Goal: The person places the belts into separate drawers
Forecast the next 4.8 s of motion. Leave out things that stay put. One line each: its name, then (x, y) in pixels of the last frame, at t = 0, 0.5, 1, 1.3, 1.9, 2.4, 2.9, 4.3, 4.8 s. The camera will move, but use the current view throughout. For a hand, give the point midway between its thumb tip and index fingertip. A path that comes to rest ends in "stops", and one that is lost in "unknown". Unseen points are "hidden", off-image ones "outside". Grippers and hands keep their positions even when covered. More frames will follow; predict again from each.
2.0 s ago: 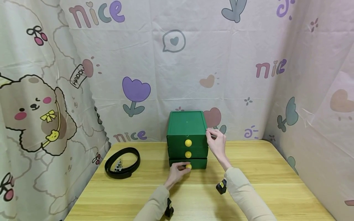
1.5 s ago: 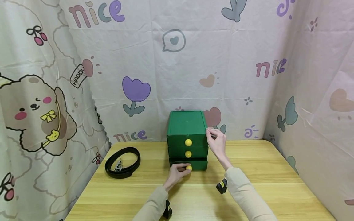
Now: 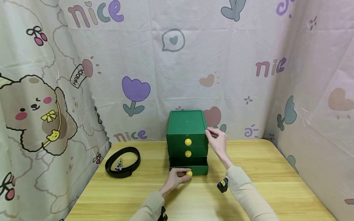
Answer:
green drawer with yellow knob: (189, 169) (189, 170) (190, 172) (190, 173) (190, 175) (190, 176) (190, 178) (191, 183) (190, 184)
left hand: (187, 175) (188, 178) (188, 180) (188, 182) (189, 184) (189, 186) (189, 188) (189, 194) (189, 195)

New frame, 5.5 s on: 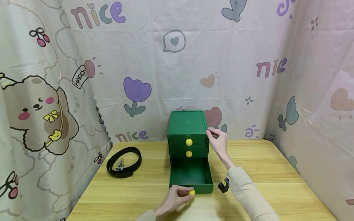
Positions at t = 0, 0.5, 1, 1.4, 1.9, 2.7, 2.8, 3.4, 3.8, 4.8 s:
left hand: (190, 196) (190, 196) (190, 196) (189, 195) (169, 174) (129, 169) (128, 171) (124, 174) (123, 175) (128, 166)

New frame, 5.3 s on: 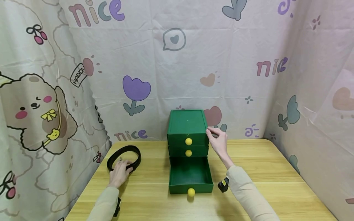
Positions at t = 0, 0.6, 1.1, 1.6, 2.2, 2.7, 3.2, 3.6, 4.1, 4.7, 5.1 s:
coiled black belt: (124, 160) (124, 161) (123, 162) (123, 162) (124, 162) (127, 161) (131, 161) (136, 161) (142, 162) (146, 161) (150, 162)
left hand: (127, 167) (129, 167) (129, 169) (129, 169) (130, 170) (132, 171) (133, 171) (135, 170) (137, 169) (139, 170) (143, 171)

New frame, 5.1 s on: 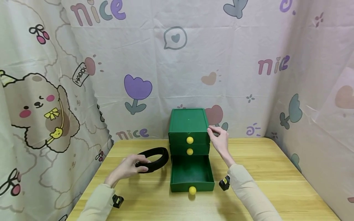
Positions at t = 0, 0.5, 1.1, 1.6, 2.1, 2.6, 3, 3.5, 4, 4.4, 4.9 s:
coiled black belt: (152, 160) (157, 162) (165, 167) (175, 168) (182, 168) (188, 169) (190, 168) stops
left hand: (145, 170) (151, 173) (160, 178) (169, 177) (177, 179) (185, 179) (188, 178) stops

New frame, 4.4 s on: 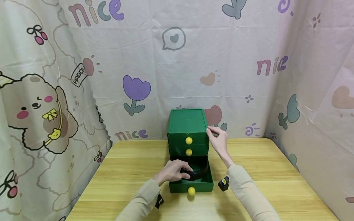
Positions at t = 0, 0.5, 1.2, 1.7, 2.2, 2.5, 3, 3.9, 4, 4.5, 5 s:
left hand: (188, 177) (188, 177) (188, 179) (188, 181) (189, 182) (189, 182) (189, 181) (181, 168) (180, 167) (181, 168) (186, 182)

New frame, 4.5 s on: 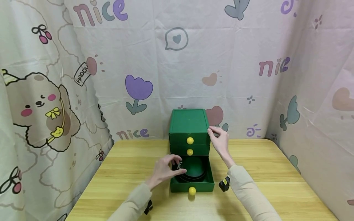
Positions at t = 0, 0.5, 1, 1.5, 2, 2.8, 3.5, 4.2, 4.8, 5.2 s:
green drawer with yellow knob: (192, 184) (192, 184) (192, 184) (192, 185) (192, 185) (191, 183) (191, 179) (191, 174) (190, 172) (190, 170)
coiled black belt: (191, 169) (191, 169) (191, 169) (191, 169) (191, 169) (190, 167) (189, 165) (189, 162) stops
left hand: (180, 168) (185, 182) (189, 193) (192, 196) (191, 196) (191, 193) (190, 189) (190, 184) (189, 179) (189, 178)

